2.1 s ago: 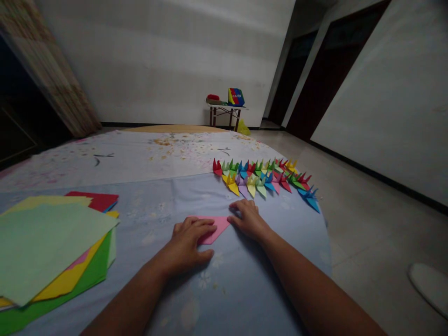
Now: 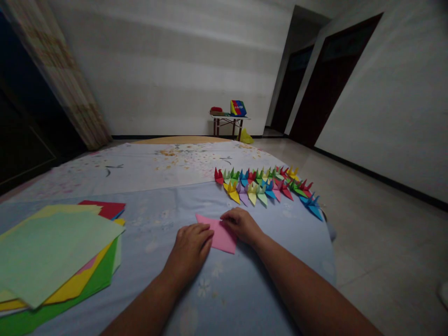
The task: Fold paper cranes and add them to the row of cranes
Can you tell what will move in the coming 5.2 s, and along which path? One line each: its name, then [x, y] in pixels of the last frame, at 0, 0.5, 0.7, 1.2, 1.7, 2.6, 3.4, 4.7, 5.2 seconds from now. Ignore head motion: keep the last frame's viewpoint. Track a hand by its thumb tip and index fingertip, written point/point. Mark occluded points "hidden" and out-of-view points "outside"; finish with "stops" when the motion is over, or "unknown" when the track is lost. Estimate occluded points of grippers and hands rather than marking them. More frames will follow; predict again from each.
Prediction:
pink origami paper: [218, 233] [215, 232] [215, 231] [211, 227] [211, 226] [212, 227] stops
right hand: [223, 221]/[221, 220] [231, 251]/[223, 244] [233, 240]/[225, 238] [220, 223]/[223, 224] [222, 224]/[226, 224] [224, 226]/[227, 225] [224, 226]/[227, 224] [239, 219]/[240, 215] [226, 227]/[233, 218]

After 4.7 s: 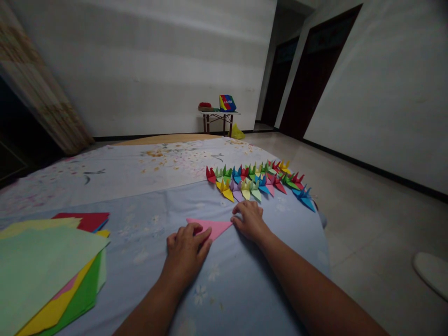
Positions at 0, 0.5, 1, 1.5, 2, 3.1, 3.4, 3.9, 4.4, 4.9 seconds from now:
pink origami paper: [210, 229] [210, 229] [209, 228] [205, 230] [203, 223] [204, 223] [206, 225] [207, 226] [208, 226] [211, 223]
left hand: [208, 240]/[213, 230] [208, 241]/[213, 230] [207, 241]/[213, 230] [194, 238]/[195, 238] [199, 235]/[196, 223] [205, 228]/[197, 215] [206, 229]/[197, 215] [207, 231]/[198, 215] stops
right hand: [234, 218]/[235, 214] [221, 228]/[228, 218] [220, 226]/[223, 220] [221, 227]/[223, 223] [216, 228]/[219, 227] [208, 233]/[211, 229] [209, 234]/[211, 230] [212, 237]/[210, 229] [212, 238]/[211, 229] [222, 223]/[214, 203]

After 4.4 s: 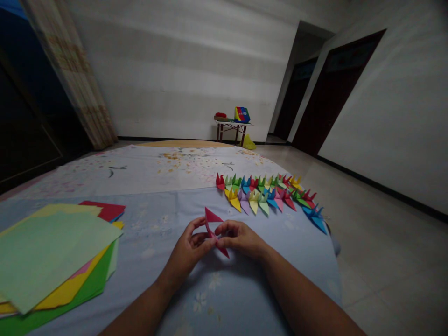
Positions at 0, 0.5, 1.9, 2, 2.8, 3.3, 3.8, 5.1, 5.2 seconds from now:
pink origami paper: [214, 231] [218, 230] [222, 251] [222, 251] [220, 253] [218, 253] [216, 256] [213, 247] [213, 247]
left hand: [214, 237]/[206, 219] [215, 239]/[209, 219] [219, 261]/[222, 242] [219, 258]/[222, 243] [211, 240]/[210, 226] [215, 234]/[216, 236] [215, 231]/[215, 239] [212, 229]/[211, 227] [212, 229]/[211, 227]
right hand: [218, 244]/[217, 235] [228, 231]/[222, 209] [233, 244]/[220, 244] [232, 242]/[220, 242] [226, 244]/[226, 239] [223, 233]/[225, 237] [222, 235]/[223, 240] [220, 238]/[218, 229] [219, 240]/[218, 227]

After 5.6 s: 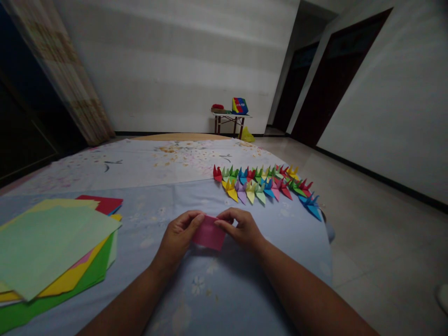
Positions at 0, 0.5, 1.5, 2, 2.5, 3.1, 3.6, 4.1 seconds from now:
pink origami paper: [209, 233] [212, 244] [215, 239] [218, 239] [218, 239] [220, 239] [220, 239] [213, 236]
left hand: [206, 216]/[207, 218] [209, 221]/[211, 225] [208, 233]/[213, 226] [210, 237]/[217, 228] [212, 239]/[218, 230] [214, 237]/[218, 224] [213, 241]/[218, 225] [194, 226]/[200, 216]
right hand: [216, 223]/[217, 223] [213, 228]/[211, 227] [220, 225]/[220, 230] [220, 223]/[222, 226] [221, 225]/[221, 227] [220, 225]/[217, 222] [233, 233]/[232, 235] [221, 230]/[217, 227]

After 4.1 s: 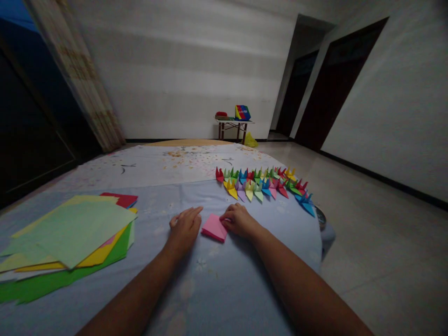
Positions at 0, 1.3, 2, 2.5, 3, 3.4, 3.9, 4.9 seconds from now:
left hand: [199, 217]/[204, 210] [209, 244]/[211, 232] [213, 241]/[216, 228] [212, 234]/[216, 227] [211, 233]/[216, 224] [209, 235]/[216, 225] [212, 238]/[221, 230] [213, 238]/[220, 232]
right hand: [222, 223]/[219, 221] [218, 224]/[211, 219] [221, 222]/[215, 216] [230, 221]/[221, 217] [234, 226]/[222, 223] [231, 227]/[222, 225] [228, 227]/[224, 227] [224, 225]/[221, 224]

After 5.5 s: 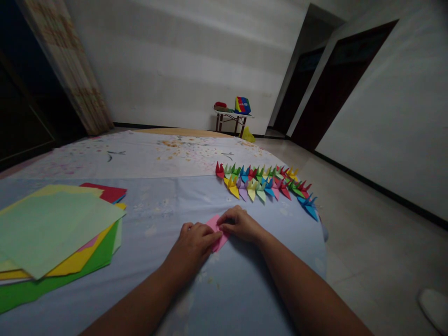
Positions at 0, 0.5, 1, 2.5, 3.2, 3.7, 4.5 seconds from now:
left hand: [213, 245]/[224, 237] [214, 248]/[224, 242] [212, 249]/[224, 245] [210, 257]/[221, 252] [208, 259]/[219, 256] [208, 255]/[221, 254] [210, 254]/[223, 245]
right hand: [221, 227]/[218, 226] [222, 227]/[217, 226] [223, 226]/[216, 225] [223, 226]/[216, 223] [225, 218]/[222, 212] [221, 223]/[220, 213] [224, 224]/[225, 208]

